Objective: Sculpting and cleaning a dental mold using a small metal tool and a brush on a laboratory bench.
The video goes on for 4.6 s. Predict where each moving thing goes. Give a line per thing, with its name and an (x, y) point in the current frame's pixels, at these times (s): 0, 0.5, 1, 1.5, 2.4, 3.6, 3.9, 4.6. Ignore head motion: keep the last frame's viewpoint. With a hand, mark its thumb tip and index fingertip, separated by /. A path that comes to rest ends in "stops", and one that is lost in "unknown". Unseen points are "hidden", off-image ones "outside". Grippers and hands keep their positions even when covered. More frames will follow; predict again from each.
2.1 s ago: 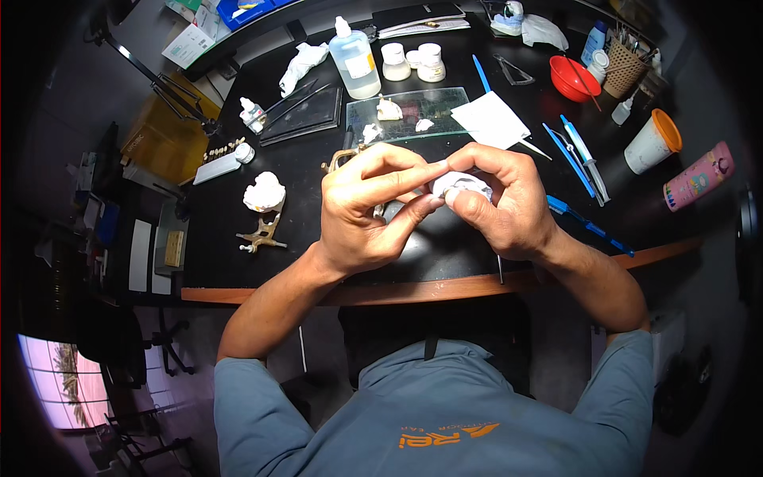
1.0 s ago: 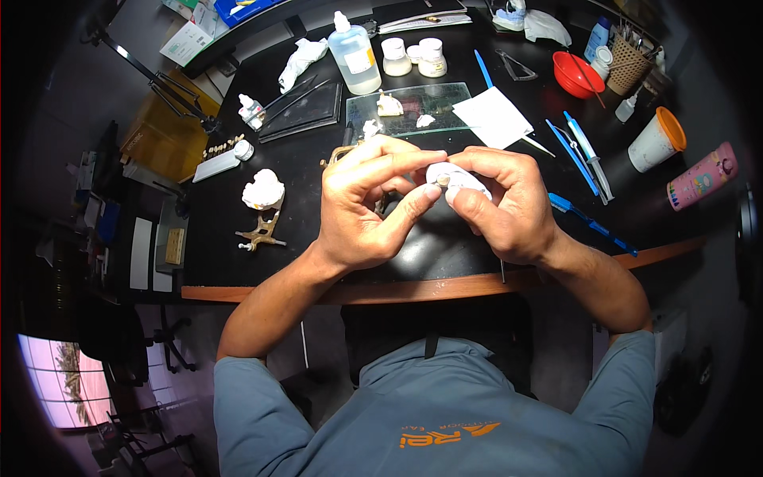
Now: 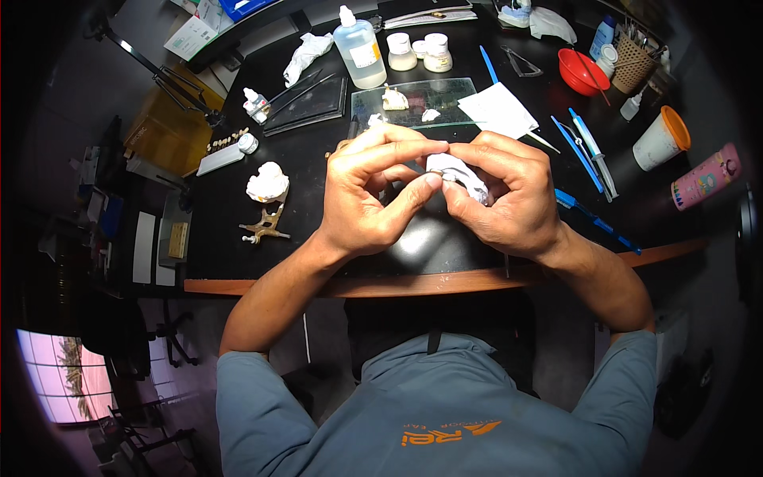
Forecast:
white silicone dental mold: (458, 174) (455, 168) (457, 170) (457, 176) (457, 176) (456, 183) (453, 171) (446, 157)
left hand: (431, 180)/(441, 146) (429, 180)/(439, 145) (431, 180)/(441, 146) (431, 179)/(442, 151) (427, 188)/(441, 157) (432, 183)/(443, 160) (433, 179)/(442, 155) (426, 165)/(432, 132)
right hand: (447, 189)/(447, 151) (443, 185)/(434, 170) (443, 186)/(436, 164) (447, 193)/(447, 160) (445, 194)/(445, 168) (448, 193)/(447, 164) (441, 194)/(438, 159) (449, 165)/(432, 150)

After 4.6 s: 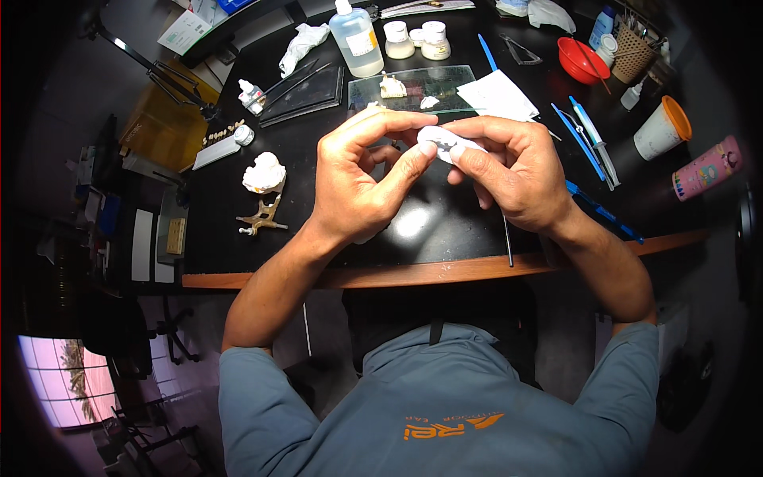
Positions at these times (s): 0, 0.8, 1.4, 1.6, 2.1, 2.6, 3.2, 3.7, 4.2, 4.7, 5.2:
white silicone dental mold: (447, 143) (458, 149) (459, 150) (465, 155) (463, 154) (461, 154) (462, 155) (387, 103) (272, 83) (252, 83) (284, 113)
brass articulator frame with dental cast: hidden hidden hidden hidden hidden hidden hidden (365, 199) (347, 194) (307, 167) (303, 178)
left hand: (427, 151)/(433, 118) (428, 157)/(433, 122) (427, 157)/(432, 121) (426, 154)/(437, 127) (423, 148)/(437, 131) (434, 168)/(440, 129) (434, 164)/(440, 131) (352, 105)/(354, 71) (218, 85)/(227, 55) (203, 84)/(217, 57) (235, 85)/(260, 59)
right hand: (451, 151)/(433, 136) (455, 163)/(447, 125) (460, 166)/(444, 124) (460, 166)/(447, 129) (459, 164)/(448, 135) (459, 163)/(449, 137) (456, 167)/(451, 134) (469, 146)/(457, 125) (385, 232)/(369, 218) (313, 219)/(311, 209) (443, 158)/(407, 148)

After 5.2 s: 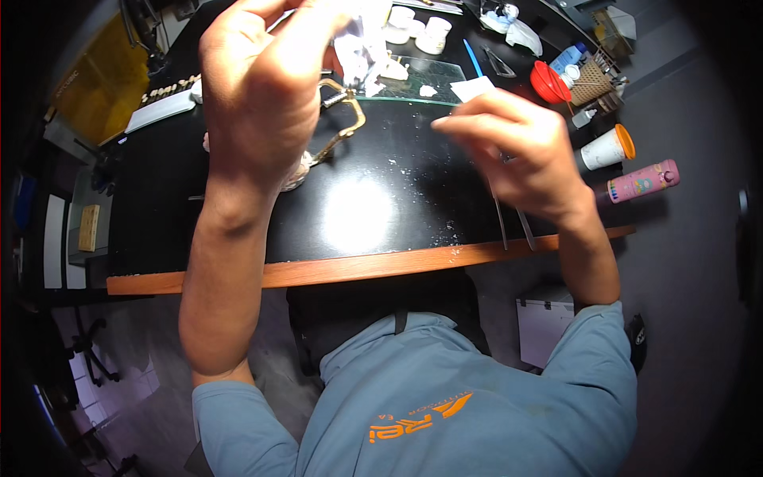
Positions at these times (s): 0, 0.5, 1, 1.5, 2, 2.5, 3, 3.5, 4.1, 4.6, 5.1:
white silicone dental mold: (360, 50) (446, 156) (434, 161) (423, 157) (425, 158) (428, 157) (427, 166) (426, 157) (429, 161) (433, 158) (426, 157)
flat-handled metal scalpel: (525, 227) (513, 196) (520, 180) (493, 181) (486, 179) (484, 182) (483, 180) (481, 182) (477, 184) (477, 185) (487, 183)
left hand: outside (457, 156)/(467, 142) (444, 169)/(447, 145) (433, 138)/(450, 149) (431, 141)/(448, 150) (435, 144)/(451, 151) (437, 150)/(453, 162) (426, 147)/(444, 153) (425, 148)/(439, 154) (429, 156)/(439, 157) (431, 170)/(444, 153)
right hand: (466, 147)/(442, 130) (515, 206)/(522, 200) (519, 187)/(522, 192) (492, 185)/(495, 184) (485, 189)/(492, 172) (484, 192)/(489, 174) (483, 189)/(488, 173) (483, 190)/(485, 175) (480, 190)/(481, 175) (478, 189)/(478, 175) (485, 190)/(490, 174)

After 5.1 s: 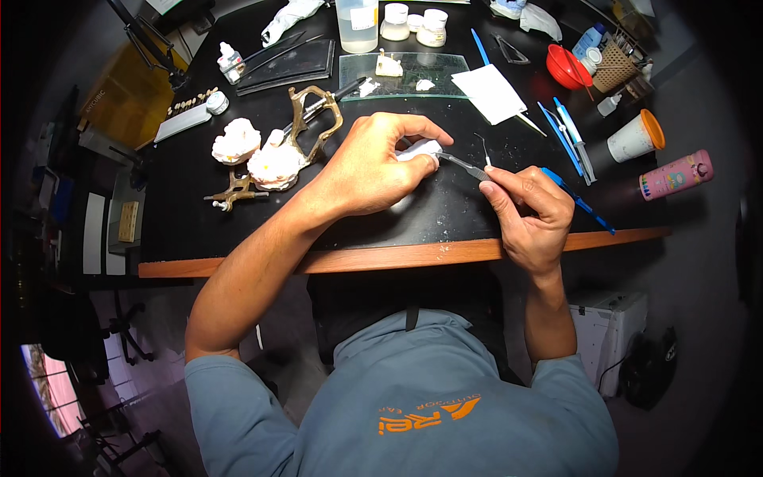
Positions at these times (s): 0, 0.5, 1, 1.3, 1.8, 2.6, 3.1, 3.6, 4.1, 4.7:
white silicone dental mold: (421, 150) (420, 145) (425, 149) (425, 147) (425, 148) (427, 148) (419, 152) (414, 142) (416, 118) (443, 89)
flat-handled metal scalpel: (482, 175) (488, 177) (486, 176) (486, 175) (484, 175) (485, 176) (475, 180) (498, 164) (559, 148) (569, 108)
left hand: (424, 164)/(441, 146) (431, 154)/(444, 132) (434, 155)/(448, 133) (434, 154)/(448, 132) (434, 154)/(450, 131) (443, 156)/(449, 133) (426, 156)/(439, 132) (425, 152)/(425, 127) (432, 139)/(425, 101) (449, 111)/(450, 47)
right hand: (483, 183)/(487, 165) (484, 186)/(491, 169) (489, 180)/(490, 173) (490, 179)/(490, 174) (487, 181)/(488, 176) (486, 180)/(487, 175) (478, 186)/(480, 180) (497, 176)/(497, 164) (577, 159)/(548, 123) (540, 93)/(540, 67)

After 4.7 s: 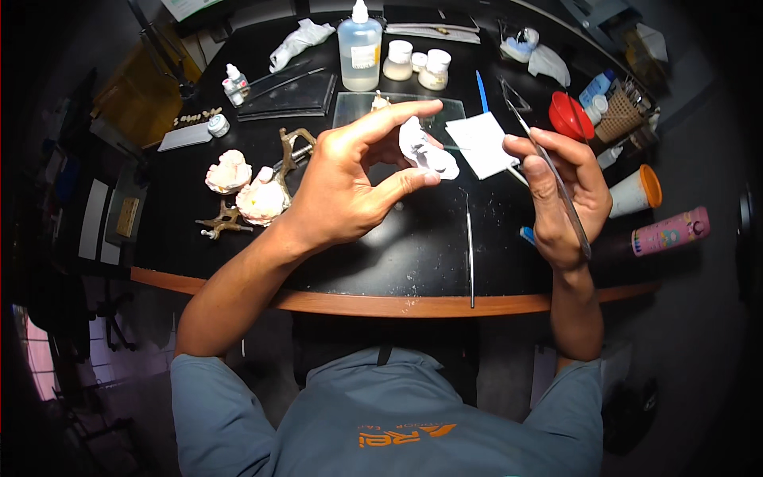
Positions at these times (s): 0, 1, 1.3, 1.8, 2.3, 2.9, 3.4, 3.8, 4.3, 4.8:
white silicone dental mold: (426, 150) (436, 151) (436, 153) (439, 156) (437, 157) (436, 159) (438, 162) stops
flat-handled metal scalpel: (553, 176) (528, 219) (527, 218) (525, 224) (525, 228) (526, 228) (525, 236) stops
left hand: (429, 172)/(437, 105) (438, 175)/(437, 112) (438, 177)/(435, 115) (438, 183)/(436, 120) (438, 185)/(434, 120) (435, 186)/(436, 121) (438, 186)/(436, 122) stops
right hand: (524, 159)/(529, 131) (482, 194)/(502, 192) (480, 195)/(500, 195) (481, 201)/(498, 204) (484, 202)/(500, 212) (481, 209)/(500, 214) (480, 213)/(500, 218) (480, 217)/(501, 222) stops

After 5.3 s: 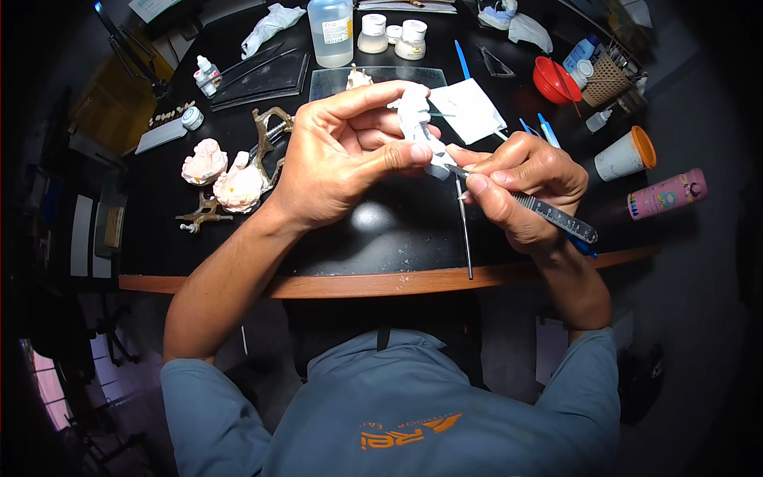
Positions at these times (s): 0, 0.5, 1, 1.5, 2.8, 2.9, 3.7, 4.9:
white silicone dental mold: (421, 128) (422, 128) (422, 132) (423, 131) (416, 136) (415, 135) (366, 244) (342, 290)
flat-handled metal scalpel: (525, 199) (527, 199) (524, 204) (524, 206) (521, 209) (521, 207) (497, 247) (418, 324)
left hand: (422, 154)/(418, 91) (419, 160)/(419, 82) (419, 163)/(420, 89) (421, 160)/(423, 91) (417, 174)/(421, 100) (417, 175)/(420, 102) (387, 250)/(348, 250) (368, 290)/(319, 308)
right hand: (475, 185)/(497, 186) (478, 182)/(504, 184) (472, 184)/(495, 191) (471, 188)/(494, 192) (469, 179)/(492, 191) (469, 178)/(492, 190) (448, 217)/(465, 217) (374, 289)/(394, 297)

